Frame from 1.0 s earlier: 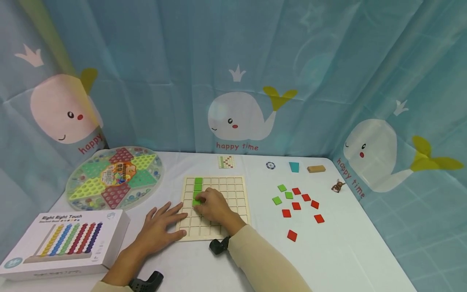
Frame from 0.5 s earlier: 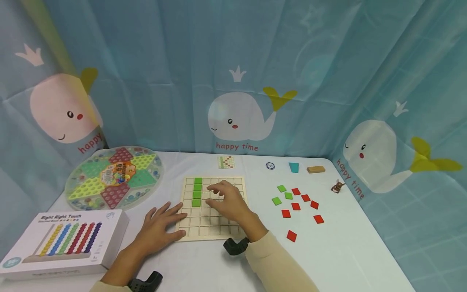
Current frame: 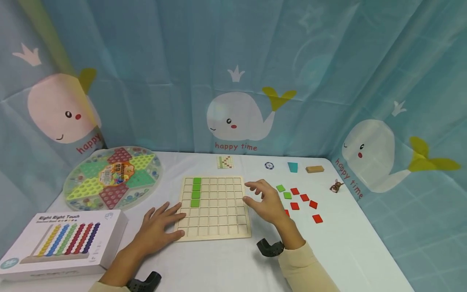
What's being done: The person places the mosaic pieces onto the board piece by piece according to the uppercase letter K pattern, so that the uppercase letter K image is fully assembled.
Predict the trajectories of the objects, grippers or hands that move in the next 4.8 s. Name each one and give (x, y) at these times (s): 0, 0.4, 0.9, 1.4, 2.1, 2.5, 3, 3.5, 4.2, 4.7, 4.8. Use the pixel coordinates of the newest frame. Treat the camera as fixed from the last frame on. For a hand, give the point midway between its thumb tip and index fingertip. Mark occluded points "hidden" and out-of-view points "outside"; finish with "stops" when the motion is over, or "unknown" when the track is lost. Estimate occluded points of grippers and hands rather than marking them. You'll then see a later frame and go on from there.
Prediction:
green square mosaic tile: (275, 200) (275, 200) (275, 200) (275, 201) (270, 196) (258, 191) (230, 192) (207, 197) (195, 208) stops
right hand: (238, 193) (256, 196) (268, 199) (270, 201) (265, 196) (253, 192) (225, 193) (201, 198) (189, 209) (187, 212) (187, 212)

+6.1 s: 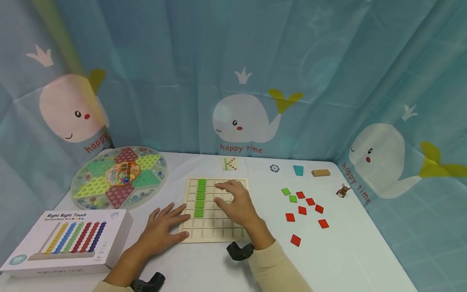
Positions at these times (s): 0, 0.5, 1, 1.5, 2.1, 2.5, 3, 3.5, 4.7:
green square mosaic tile: (293, 199) (293, 199) (293, 199) (293, 199) (293, 199) (294, 199) (292, 190) (279, 189) (216, 209)
right hand: (209, 194) (251, 186) (287, 186) (293, 193) (289, 200) (290, 200) (287, 191) (274, 189) (208, 211)

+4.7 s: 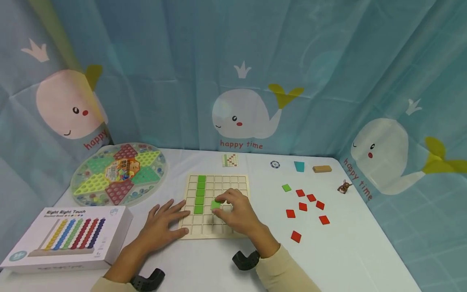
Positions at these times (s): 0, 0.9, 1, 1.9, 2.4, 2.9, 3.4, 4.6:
green square mosaic tile: (215, 206) (198, 217) stops
right hand: (208, 208) (189, 221) (189, 221) (214, 203) (248, 187) (272, 183) (281, 186) (277, 188)

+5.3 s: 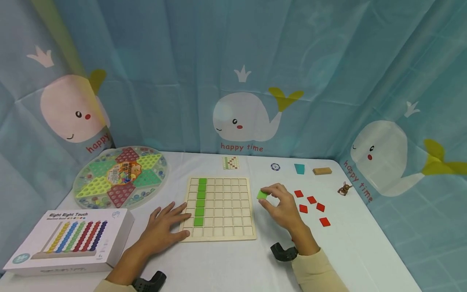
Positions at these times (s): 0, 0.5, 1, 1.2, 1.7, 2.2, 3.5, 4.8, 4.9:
green square mosaic tile: (262, 195) (242, 203) (216, 212) (207, 215) (200, 228) (198, 231) stops
red square mosaic tile: (291, 216) (291, 216) (291, 216) (291, 216) (291, 216) (291, 216) hidden (291, 207) (289, 203)
right hand: (256, 197) (235, 205) (208, 215) (199, 219) (192, 231) (189, 234) (263, 204) (285, 210) (284, 207)

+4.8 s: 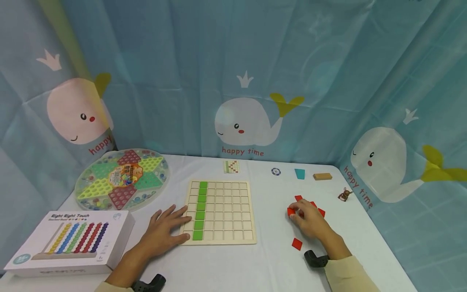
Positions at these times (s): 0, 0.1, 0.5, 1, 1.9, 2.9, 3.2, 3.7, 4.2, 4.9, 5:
red square mosaic tile: (291, 211) (290, 208) (279, 192) (254, 180) (237, 182) stops
right hand: (286, 215) (284, 211) (274, 194) (248, 181) (230, 183) (233, 183) (244, 183) (277, 203) (289, 233) (291, 245) (291, 244)

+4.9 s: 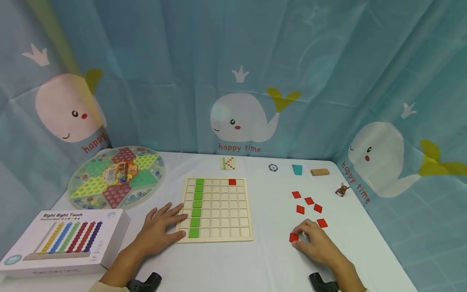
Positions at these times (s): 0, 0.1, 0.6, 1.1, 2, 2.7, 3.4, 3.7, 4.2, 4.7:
red square mosaic tile: (294, 237) (294, 236) (293, 229) (286, 214) (262, 202) (240, 188) (226, 184) (225, 188) stops
right hand: (288, 242) (288, 241) (288, 232) (282, 219) (257, 205) (234, 190) (220, 185) (219, 189) (218, 189) (225, 185)

